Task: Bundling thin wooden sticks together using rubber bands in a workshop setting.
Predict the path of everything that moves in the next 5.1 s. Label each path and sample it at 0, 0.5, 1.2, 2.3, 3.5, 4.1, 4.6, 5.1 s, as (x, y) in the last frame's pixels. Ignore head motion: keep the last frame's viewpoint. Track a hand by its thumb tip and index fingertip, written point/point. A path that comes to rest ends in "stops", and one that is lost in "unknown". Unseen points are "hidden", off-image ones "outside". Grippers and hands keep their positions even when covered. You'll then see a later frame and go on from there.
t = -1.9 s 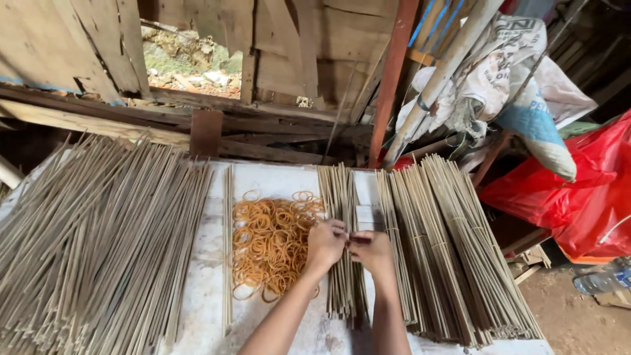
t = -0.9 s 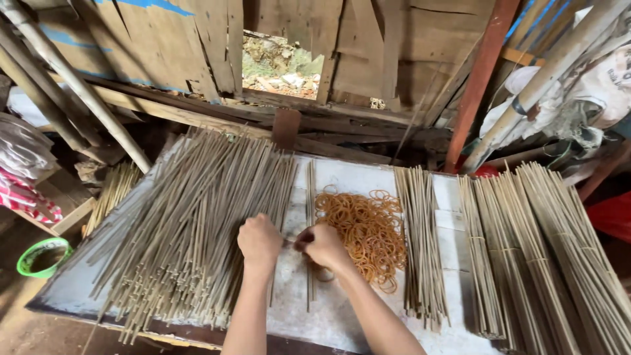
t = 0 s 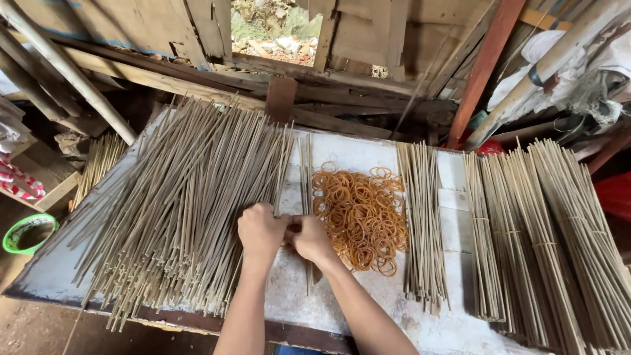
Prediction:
few thin wooden sticks: (276, 212) (371, 199) hidden hidden hidden hidden hidden hidden
left hand: (284, 221)/(273, 220) (372, 210)/(375, 201) (418, 222)/(418, 213) (247, 225)/(249, 227) (431, 231)/(428, 222) (314, 208)/(307, 210) (269, 221)/(265, 221) (270, 219)/(268, 224)
right hand: (280, 237)/(282, 233) (372, 222)/(377, 208) (425, 231)/(434, 226) (268, 233)/(268, 228) (423, 238)/(430, 232) (328, 236)/(326, 231) (270, 242)/(276, 242) (266, 245)/(270, 241)

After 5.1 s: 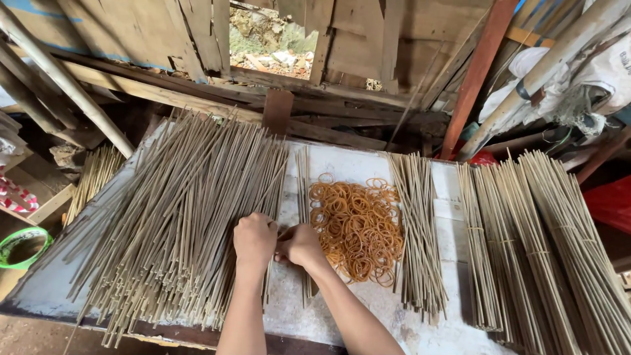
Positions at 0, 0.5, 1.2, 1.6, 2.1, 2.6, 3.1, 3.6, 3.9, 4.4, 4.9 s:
few thin wooden sticks: hidden (284, 219) (298, 219) (393, 219) hidden hidden hidden hidden hidden hidden hidden
few thin wooden sticks: hidden hidden hidden hidden hidden hidden (275, 228) (323, 198) (392, 194) hidden hidden
left hand: (272, 227)/(270, 233) (280, 222)/(278, 218) (292, 221)/(288, 214) (389, 235)/(392, 225) (413, 245)/(418, 242) (253, 230)/(256, 230) (270, 234)/(273, 240) (308, 224)/(307, 216) (389, 222)/(389, 213) (418, 242)/(419, 232) (280, 227)/(278, 224)
right hand: (268, 252)/(272, 249) (285, 245)/(289, 240) (294, 247)/(296, 239) (384, 246)/(387, 238) (415, 249)/(421, 245) (287, 263)/(289, 265) (277, 254)/(282, 255) (312, 243)/(315, 233) (384, 238)/(387, 222) (419, 250)/(428, 244) (302, 260)/(306, 254)

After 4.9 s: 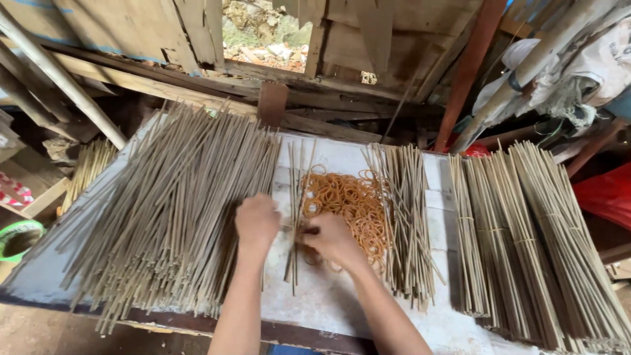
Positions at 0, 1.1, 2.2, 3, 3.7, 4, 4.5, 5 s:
few thin wooden sticks: hidden hidden hidden hidden (270, 208) (300, 193) (401, 216) (408, 221)
left hand: (273, 216)/(272, 213) (270, 217)/(268, 218) (411, 231)/(412, 223) (245, 220)/(250, 222) (256, 212)/(258, 211) (301, 211)/(299, 207) (405, 223)/(399, 214) (407, 230)/(407, 222)
right hand: (294, 247)/(298, 242) (279, 243)/(283, 237) (413, 238)/(421, 229) (296, 244)/(293, 239) (270, 230)/(273, 223) (302, 224)/(304, 217) (408, 244)/(404, 239) (407, 243)/(410, 241)

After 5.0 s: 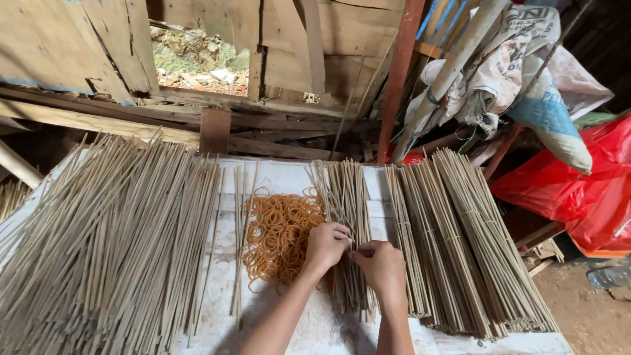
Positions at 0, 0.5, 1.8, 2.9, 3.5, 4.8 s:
left hand: (352, 241)/(351, 233) (272, 233)/(275, 227) (229, 248)/(225, 235) (313, 244)/(311, 236) (196, 260)/(203, 263) (334, 248)/(333, 240)
right hand: (351, 254)/(354, 251) (282, 248)/(285, 243) (231, 259)/(237, 242) (316, 257)/(313, 249) (210, 274)/(217, 269) (353, 243)/(351, 235)

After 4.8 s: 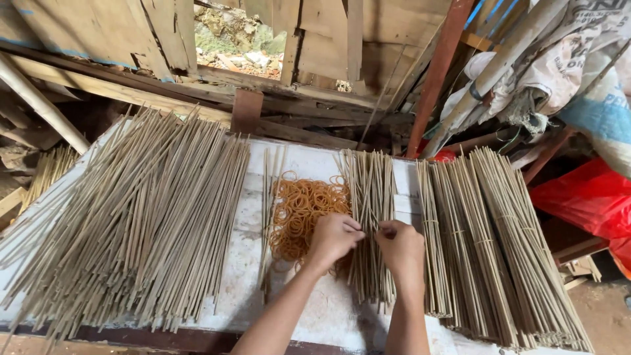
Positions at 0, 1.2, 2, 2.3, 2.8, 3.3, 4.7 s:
bundle of wooden sticks: (372, 225) (372, 225) (372, 225) (377, 229) (385, 225) (383, 227) (404, 163)
left hand: (361, 238)/(360, 230) (266, 221)/(263, 212) (362, 250)/(355, 248) (362, 256)/(362, 231) (377, 267)/(375, 243) (353, 247)/(359, 234) (431, 203)/(409, 180)
right hand: (380, 235)/(379, 227) (266, 241)/(281, 231) (386, 262)/(380, 249) (390, 239)/(396, 238) (373, 233)/(404, 231) (378, 241)/(401, 235) (377, 230)/(393, 202)

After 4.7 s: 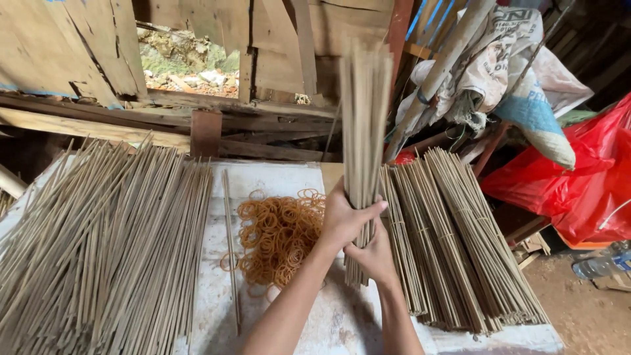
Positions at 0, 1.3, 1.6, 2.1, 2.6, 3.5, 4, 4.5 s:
bundle of wooden sticks: (362, 173) (294, 181) (252, 263) (248, 274) (266, 274) (278, 263) (242, 260) (240, 259)
orange rubber band: hidden hidden hidden (305, 266) (326, 252) (332, 249) (357, 241) (297, 224)
left hand: (391, 208)/(369, 188) (348, 253)/(329, 245) (308, 247)/(311, 218) (288, 246)/(284, 239) (313, 258)/(306, 246) (319, 250)/(319, 226) (285, 259)/(300, 240) (284, 228)/(294, 204)
right hand: (344, 241)/(356, 211) (350, 233)/(360, 226) (329, 222)/(327, 223) (302, 275)/(308, 261) (332, 246)/(331, 249) (342, 250)/(336, 243) (346, 269)/(347, 209) (336, 307)/(305, 335)

